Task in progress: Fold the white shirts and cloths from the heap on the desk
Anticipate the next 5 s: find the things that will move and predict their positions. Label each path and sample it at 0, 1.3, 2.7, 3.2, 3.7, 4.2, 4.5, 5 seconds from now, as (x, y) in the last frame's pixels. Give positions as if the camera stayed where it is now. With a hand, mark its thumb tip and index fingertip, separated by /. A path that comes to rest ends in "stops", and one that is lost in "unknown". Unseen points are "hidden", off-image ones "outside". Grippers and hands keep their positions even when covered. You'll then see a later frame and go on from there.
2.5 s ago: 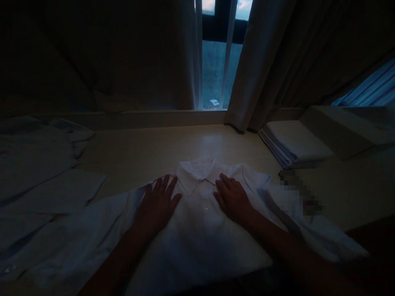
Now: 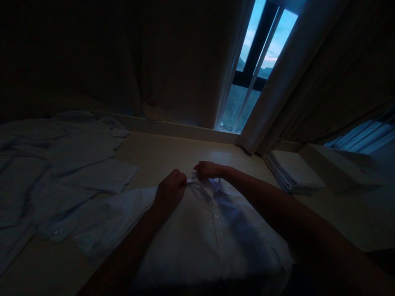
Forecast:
left hand: (183, 182)/(185, 185) (206, 207)/(208, 189) (218, 168)/(220, 169) (223, 172)/(219, 169) (220, 176)/(215, 176) (226, 175)/(223, 173) (223, 178)/(223, 174) (229, 169)/(222, 171)
right hand: (201, 174)/(197, 174) (252, 191)/(254, 182) (245, 187)/(243, 185) (250, 185)/(247, 183) (248, 184)/(249, 186) (249, 184)/(245, 182) (234, 177)/(233, 173) (231, 178)/(232, 178)

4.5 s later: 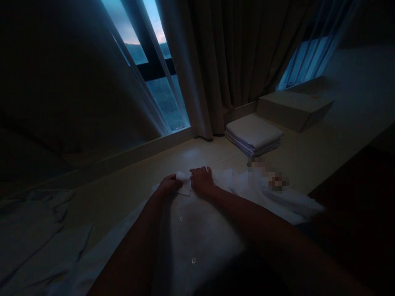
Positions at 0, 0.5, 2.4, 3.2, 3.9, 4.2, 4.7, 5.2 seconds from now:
white collared button-up shirt: (193, 227) (192, 228) (187, 236) (186, 236) (188, 234) (185, 238) (190, 234) (179, 237)
left hand: (183, 184)/(184, 179) (184, 173)/(183, 176) (155, 200)/(154, 194) unknown
right hand: (192, 177)/(192, 173) (189, 180)/(192, 179) (186, 186)/(186, 184) (185, 186)/(189, 186) (185, 186)/(188, 184) (187, 185)/(188, 184) (169, 179)/(173, 178) (159, 181)/(164, 181)

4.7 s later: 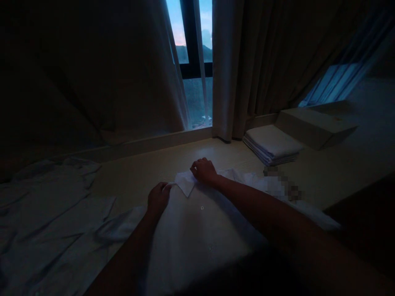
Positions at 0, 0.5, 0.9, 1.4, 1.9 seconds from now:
white collared button-up shirt: (204, 224) (192, 224) (198, 223) stops
left hand: (171, 185)/(171, 186) (169, 186)/(168, 186) (169, 185)/(168, 185) (176, 203)/(175, 195) (177, 218)/(169, 200)
right hand: (192, 169)/(195, 169) (180, 169)/(183, 171) (188, 197)/(184, 187) (189, 194)/(185, 182) (189, 187)/(185, 177)

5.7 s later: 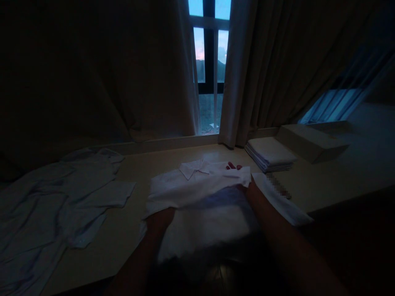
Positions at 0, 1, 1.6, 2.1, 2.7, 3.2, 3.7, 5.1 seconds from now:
white collared button-up shirt: (204, 207) (205, 210) (202, 211) (196, 212) (187, 216) (189, 215) (186, 216) (184, 217)
left hand: (173, 202)/(165, 191) (174, 202)/(170, 195) (166, 223)/(159, 209) (144, 226)/(144, 219) (140, 225)/(144, 222) (137, 221)/(136, 214) (132, 222)/(134, 222) (130, 223)/(131, 219)
right hand: (234, 167)/(231, 170) (233, 179)/(235, 179) (237, 181)/(241, 182) (182, 178)/(183, 175) (147, 184)/(152, 182) (147, 178)/(151, 178) (149, 183)/(145, 180) unknown

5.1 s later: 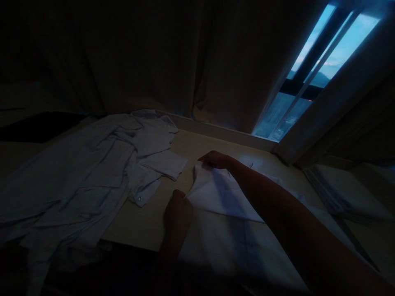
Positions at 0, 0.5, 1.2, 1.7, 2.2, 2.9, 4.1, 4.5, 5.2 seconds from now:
white collared button-up shirt: (239, 222) (240, 222) (243, 222) (243, 217) (241, 221) (243, 220) (238, 218) (245, 217) (248, 214)
left hand: (184, 199)/(184, 196) (190, 198)/(186, 201) (194, 191)/(190, 191) (208, 202)/(209, 190) (207, 210)/(197, 191) (190, 204)/(187, 191) (177, 203)/(175, 196) (193, 200)/(189, 198) (194, 193)/(191, 193)

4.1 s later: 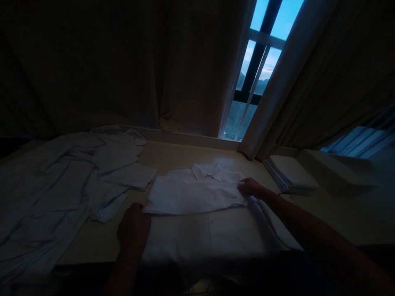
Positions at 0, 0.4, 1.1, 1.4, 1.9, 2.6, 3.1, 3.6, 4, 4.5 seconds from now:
white collared button-up shirt: (207, 214) (213, 212) (215, 208) (217, 207) (217, 209) (226, 207) (233, 205) stops
left hand: (145, 213)/(143, 207) (161, 206)/(159, 206) (163, 200)/(161, 201) (162, 202)/(161, 200) (178, 202)/(176, 189) (223, 207)/(223, 198) (253, 197)/(250, 196) (254, 195)/(251, 195) (255, 197)/(252, 195) (257, 196)/(253, 195)

